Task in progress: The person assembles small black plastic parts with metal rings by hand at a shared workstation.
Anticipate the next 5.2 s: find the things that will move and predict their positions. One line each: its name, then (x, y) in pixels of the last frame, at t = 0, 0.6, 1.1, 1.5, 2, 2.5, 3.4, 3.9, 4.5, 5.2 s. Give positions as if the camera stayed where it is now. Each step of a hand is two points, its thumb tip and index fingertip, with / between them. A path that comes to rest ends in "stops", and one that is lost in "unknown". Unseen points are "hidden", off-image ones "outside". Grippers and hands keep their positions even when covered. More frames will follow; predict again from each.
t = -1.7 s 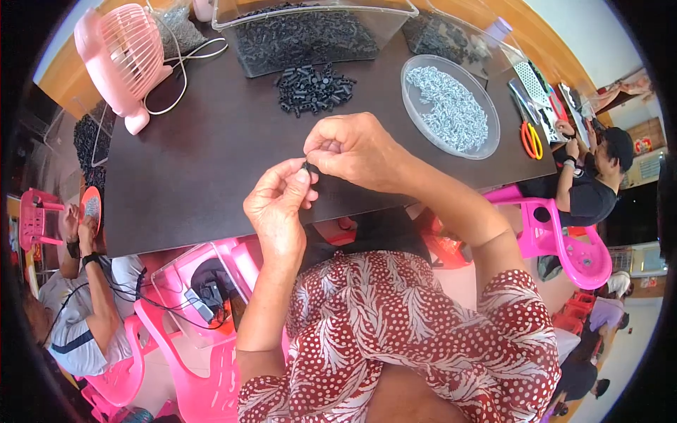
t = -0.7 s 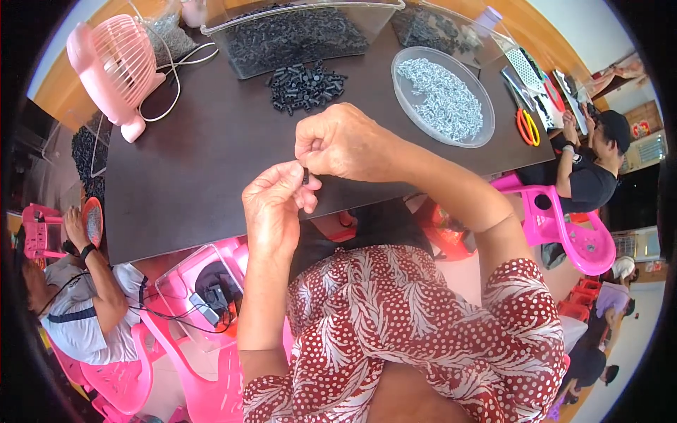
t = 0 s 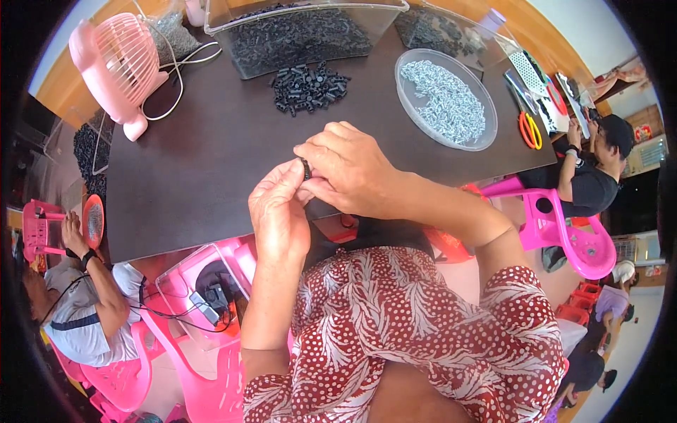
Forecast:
small black plastic part: (306, 169) (313, 173) (313, 182) (315, 183) (403, 53) outside hidden hidden hidden hidden
small black plastic part: hidden hidden hidden hidden hidden hidden hidden (293, 134) (322, 160) (330, 165)
left hand: (293, 162)/(302, 162) (298, 173)/(312, 170) (302, 179)/(308, 175) (302, 180)/(309, 177) (274, 138)/(274, 128) (266, 122)/(270, 110) (270, 117)/(274, 109) (284, 138)/(283, 133) (319, 162)/(319, 157) (325, 169)/(323, 163)
right hand: (311, 183)/(302, 152) (316, 183)/(309, 157) (316, 189)/(308, 169) (318, 189)/(313, 174) (392, 75)/(387, 55) outside (425, 92)/(421, 90) (413, 92)/(414, 90) (407, 100)/(410, 99) (346, 157)/(340, 151)

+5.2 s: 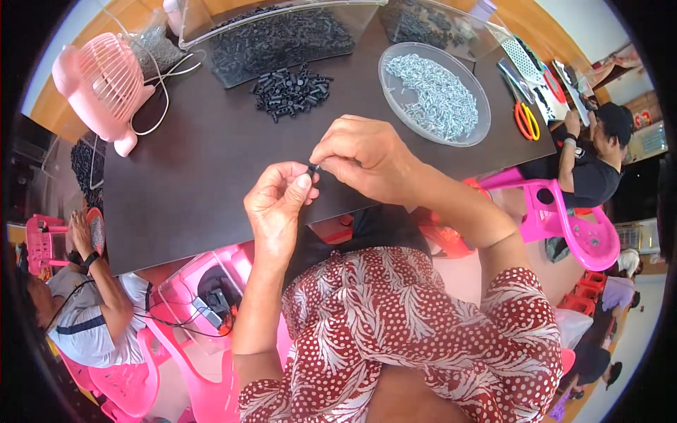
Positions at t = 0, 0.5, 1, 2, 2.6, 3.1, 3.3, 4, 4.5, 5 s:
small black plastic part: (312, 170) (313, 181) (301, 168) (290, 169) (297, 169) (300, 173) stops
left hand: (307, 175)/(306, 169) (310, 181)/(309, 174) (297, 171)/(299, 161) (286, 170)/(290, 161) (295, 173)/(294, 161) (296, 178)/(294, 165) (298, 179)/(296, 167) (304, 180)/(300, 170) (304, 181)/(302, 167) (299, 178)/(303, 174)
right hand: (327, 161)/(319, 156) (324, 172)/(317, 167) (318, 165)/(312, 158) (310, 122)/(312, 116) (309, 153)/(301, 151) (308, 159)/(306, 155) (309, 164)/(303, 156) (310, 162)/(306, 151) (308, 166)/(304, 153) (301, 165)/(298, 159)

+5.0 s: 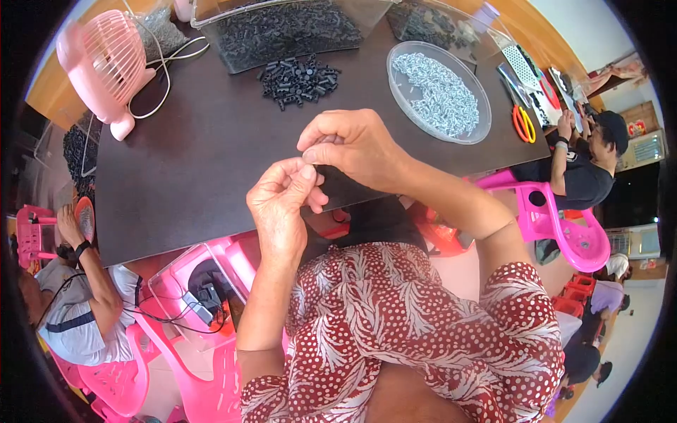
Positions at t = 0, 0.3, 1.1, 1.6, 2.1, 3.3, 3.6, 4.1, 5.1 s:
small black plastic part: (308, 163) (306, 161) (311, 172) (314, 174) (317, 178) (311, 185) (311, 191) (312, 188) (317, 190)
left hand: (308, 166)/(311, 163) (300, 167)/(305, 163) (307, 176)/(306, 162) (307, 176)/(308, 165) (304, 169)/(312, 168) (298, 183)/(309, 175) (300, 190)/(307, 179) (304, 189)/(300, 176) (306, 192)/(316, 186)
right hand: (310, 153)/(307, 147) (313, 157)/(309, 152) (319, 158)/(312, 152) (319, 159)/(315, 154) (322, 163)/(320, 158) (317, 193)/(310, 163) (319, 197)/(307, 168) (320, 193)/(307, 168) (322, 193)/(310, 173)

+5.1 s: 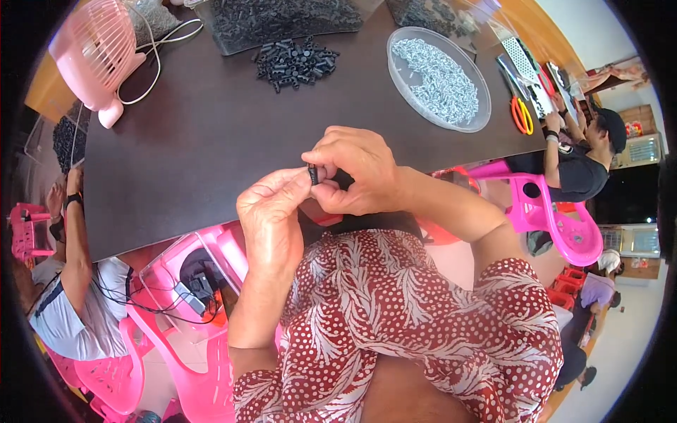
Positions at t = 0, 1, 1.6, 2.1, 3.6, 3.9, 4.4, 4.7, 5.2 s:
small black plastic part: hidden hidden hidden hidden hidden (361, 117) (335, 142) (336, 149) (324, 148)
small metal spring: hidden hidden hidden hidden hidden (378, 113) (345, 136) (341, 145) hidden
left hand: (301, 178)/(312, 171) (302, 174)/(317, 165) (264, 160)/(270, 140) (236, 101)/(235, 86) (331, 117)/(332, 116) (365, 118)/(362, 108) (336, 148)/(336, 133) (338, 155)/(336, 139) (321, 151)/(314, 135)
right hand: (318, 179)/(307, 158) (317, 171)/(313, 151) (433, 9)/outside outside (414, 74)/(414, 77) (394, 117)/(394, 116) (361, 141)/(366, 137) (355, 148)/(355, 147) (337, 141)/(334, 133)

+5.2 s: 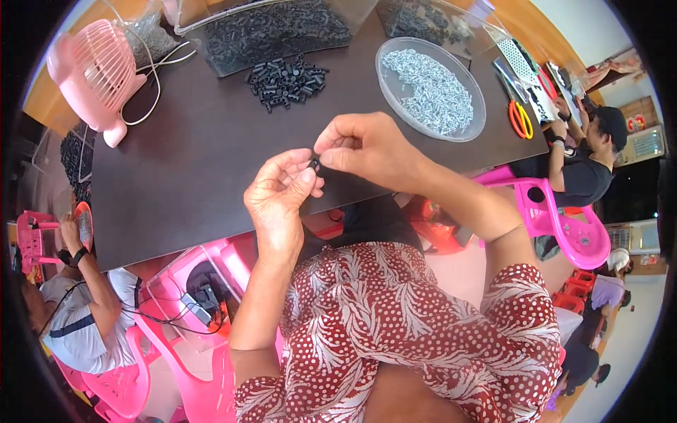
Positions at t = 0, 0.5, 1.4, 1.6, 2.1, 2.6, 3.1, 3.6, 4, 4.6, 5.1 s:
small black plastic part: (314, 165) (299, 165) (280, 160) (277, 160) (273, 163) (271, 164) (275, 161) (282, 162) (285, 163) (290, 168) (294, 174)
left hand: (311, 168)/(305, 152) (291, 167)/(292, 159) (275, 161)/(277, 157) (273, 163)/(274, 159) (271, 168)/(272, 161) (269, 168)/(270, 160) (272, 164)/(274, 159) (278, 166)/(279, 160) (283, 168)/(281, 160) (283, 171)/(285, 163) (285, 170)/(289, 164)
right hand: (326, 158)/(322, 150) (311, 160)/(304, 150) (310, 104)/(307, 99) (293, 104)/(289, 97) (276, 120)/(275, 117) (278, 122)/(270, 114) (293, 141)/(285, 133) (291, 148)/(285, 140) (292, 153)/(289, 144) (293, 156)/(293, 149) (295, 159)/(295, 154)

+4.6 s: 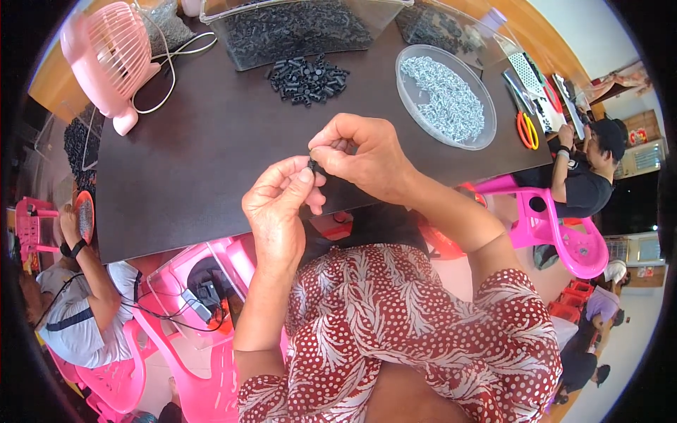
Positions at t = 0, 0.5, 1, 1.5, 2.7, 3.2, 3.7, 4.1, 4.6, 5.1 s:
small black plastic part: (313, 167) (317, 173) (316, 172) (315, 171) (316, 183) (318, 188) (360, 123) (445, 4) hidden hidden
left hand: (306, 170)/(308, 161) (308, 169)/(312, 163) (304, 169)/(309, 168) (306, 167)/(310, 165) (306, 183)/(314, 177) (305, 187)/(312, 178) (297, 157)/(301, 149) (251, 84)/(261, 72) (255, 77)/(251, 78) (301, 122)/(297, 123)
right hand: (317, 154)/(317, 148) (320, 158)/(319, 153) (320, 166)/(318, 159) (321, 181)/(318, 152) (319, 186)/(320, 169) (322, 193)/(326, 179) (360, 133)/(360, 110) (446, 9)/outside outside (349, 111)/(346, 99)

